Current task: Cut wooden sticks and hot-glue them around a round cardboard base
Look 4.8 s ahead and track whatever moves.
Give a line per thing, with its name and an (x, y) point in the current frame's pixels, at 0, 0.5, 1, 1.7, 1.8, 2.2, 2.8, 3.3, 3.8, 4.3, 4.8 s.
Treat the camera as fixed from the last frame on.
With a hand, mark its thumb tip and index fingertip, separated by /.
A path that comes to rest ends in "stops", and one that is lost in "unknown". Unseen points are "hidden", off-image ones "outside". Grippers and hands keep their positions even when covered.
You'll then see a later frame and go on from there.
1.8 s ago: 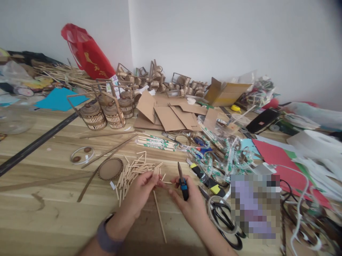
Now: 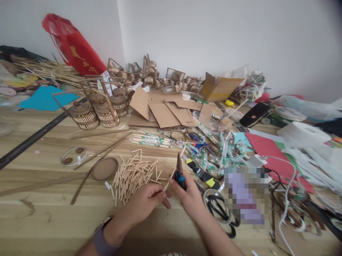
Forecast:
blue-handled pliers: (181, 178) (170, 186) (178, 180) (184, 190) (186, 200) (180, 202) (178, 201) stops
long wooden stick: (173, 173) (154, 166) (167, 164) (167, 166) (166, 167) (175, 174) (176, 175) stops
short wooden stick piece: (165, 188) (157, 191) (164, 185) (160, 191) (160, 192) (166, 192) (166, 193) (167, 194) hidden hidden hidden
left hand: (170, 192)/(170, 205) (163, 178)/(166, 183) (171, 187)/(172, 195) (165, 184)/(164, 195) (165, 184)/(165, 192) (172, 193)/(171, 205) (172, 196)/(171, 207) (173, 196)/(173, 208) (171, 195)/(167, 208) (171, 189)/(170, 203) (172, 191)/(171, 203)
right hand: (170, 178)/(171, 180) (160, 194)/(161, 178) (166, 182)/(170, 167) (174, 195)/(172, 189) (181, 211)/(177, 207) (182, 218)/(175, 213) (179, 217)/(173, 214) (178, 216)/(174, 213) (170, 210)/(169, 212) (176, 212)/(170, 209) (177, 214)/(173, 209)

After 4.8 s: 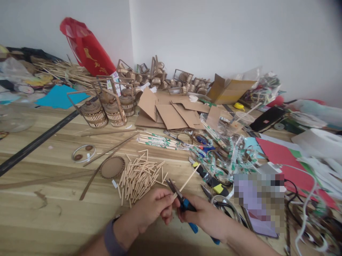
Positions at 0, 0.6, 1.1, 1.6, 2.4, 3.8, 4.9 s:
blue-handled pliers: (184, 203) (189, 202) (213, 153) (207, 161) (188, 199) (192, 187) (182, 187)
long wooden stick: (188, 181) (166, 155) (157, 153) (160, 153) (174, 163) (171, 158) (180, 182)
left hand: (180, 195)/(178, 207) (164, 174)/(164, 184) (158, 170)/(160, 178) (161, 171)/(162, 180) (168, 179)/(169, 190) (162, 175)/(162, 186) (154, 174)/(154, 180)
right hand: (184, 219)/(180, 213) (189, 212)/(180, 206) (213, 156)/(209, 153) (209, 164)/(202, 156) (185, 211)/(179, 210) (183, 186)/(180, 183) (175, 186)/(173, 186)

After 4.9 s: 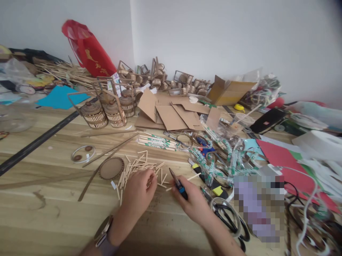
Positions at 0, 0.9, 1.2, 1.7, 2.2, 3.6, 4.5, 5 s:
blue-handled pliers: (181, 188) (179, 195) (177, 192) (180, 190) (169, 193) hidden (179, 204) (180, 203)
long wooden stick: (180, 183) (181, 176) (163, 169) (156, 163) (162, 166) (179, 181) stops
short wooden stick piece: hidden hidden (162, 189) (159, 188) (164, 189) (169, 197) stops
left hand: (153, 176)/(153, 181) (171, 197)/(172, 208) (169, 182)/(168, 189) (166, 177)/(166, 182) (168, 183)/(169, 190) (176, 202)/(177, 212) (174, 195)/(173, 207) (173, 196)/(172, 208)
right hand: (174, 188)/(172, 187) (177, 197)/(169, 189) (167, 198)/(169, 179) (165, 195)/(169, 190) (171, 211)/(163, 196) unknown

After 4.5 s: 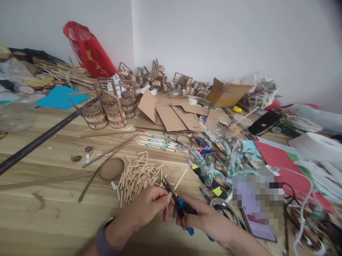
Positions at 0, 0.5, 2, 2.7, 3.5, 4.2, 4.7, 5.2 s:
blue-handled pliers: (180, 204) (180, 204) (186, 184) (177, 196) (178, 194) (186, 205) stops
long wooden stick: (180, 181) (180, 182) (180, 183) (172, 183) (162, 183) (177, 190) stops
left hand: (174, 196)/(174, 208) (173, 197)/(172, 209) (164, 186)/(164, 198) (174, 199)/(173, 209) (172, 186)/(172, 193) (178, 200)/(178, 209) (181, 200)/(179, 214) (179, 200)/(176, 212)
right hand: (185, 224)/(176, 214) (183, 222)/(172, 210) (177, 185)/(178, 188) (174, 202)/(164, 181) (169, 202)/(170, 180) (183, 219)/(178, 214) (183, 219)/(178, 213) (178, 214)/(174, 211)

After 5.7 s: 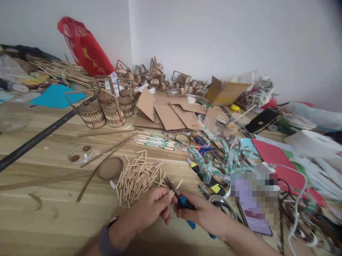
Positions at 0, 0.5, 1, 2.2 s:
blue-handled pliers: (182, 201) (182, 200) (179, 185) (176, 190)
left hand: (177, 193)/(174, 206) (177, 194)/(172, 206) (163, 189)/(166, 195) (171, 186)/(169, 194)
right hand: (179, 215)/(175, 208) (178, 210)/(174, 207) (177, 186)/(173, 180) (173, 193)/(174, 195)

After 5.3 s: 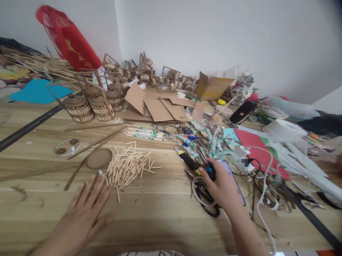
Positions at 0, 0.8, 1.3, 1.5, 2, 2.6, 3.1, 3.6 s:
blue-handled pliers: (209, 169) (297, 204) (282, 228) (264, 203) (266, 205) (268, 208) stops
thin roll of clear tape: (204, 191) (204, 191) (204, 191) (204, 191) (204, 191) (204, 191) (203, 193) (190, 148)
left hand: (108, 208)/(112, 183) (122, 196)/(126, 175) unknown
right hand: (200, 168)/(202, 161) (276, 195)/(276, 195) (273, 222)/(272, 219) (258, 200)/(258, 195) (260, 218)/(247, 204) (205, 192)/(201, 192) (200, 202)/(200, 206) (194, 158)/(193, 161)

